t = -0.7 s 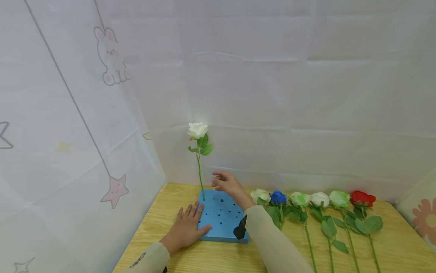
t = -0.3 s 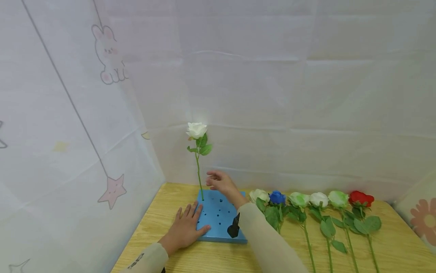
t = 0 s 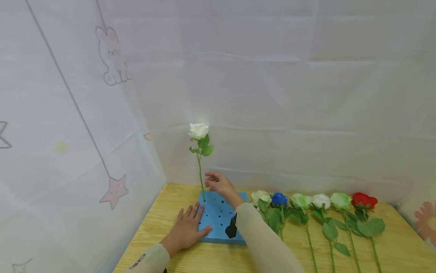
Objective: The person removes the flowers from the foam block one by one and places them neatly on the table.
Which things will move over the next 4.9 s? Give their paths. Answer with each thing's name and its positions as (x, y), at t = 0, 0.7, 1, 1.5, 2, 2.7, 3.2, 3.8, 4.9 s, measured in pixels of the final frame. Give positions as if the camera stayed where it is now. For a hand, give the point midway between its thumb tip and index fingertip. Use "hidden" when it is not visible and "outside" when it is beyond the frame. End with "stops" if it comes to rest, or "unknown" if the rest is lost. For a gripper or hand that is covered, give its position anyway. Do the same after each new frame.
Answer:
white rose with long leafy stem: (199, 155) (199, 155) (199, 155) (201, 148) (208, 147) (220, 148) (229, 149) (245, 155) (282, 162)
right hand: (199, 178) (194, 180) (193, 182) (193, 176) (198, 176) (207, 179) (219, 182) (236, 189) (271, 198)

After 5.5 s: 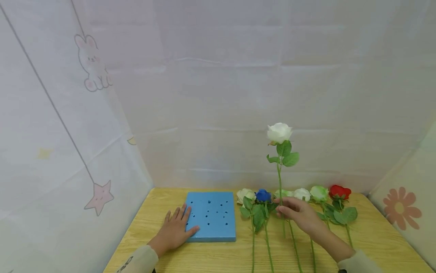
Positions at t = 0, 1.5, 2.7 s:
white rose with long leafy stem: (279, 168) (341, 181) (370, 198)
right hand: (271, 204) (331, 222) (361, 238)

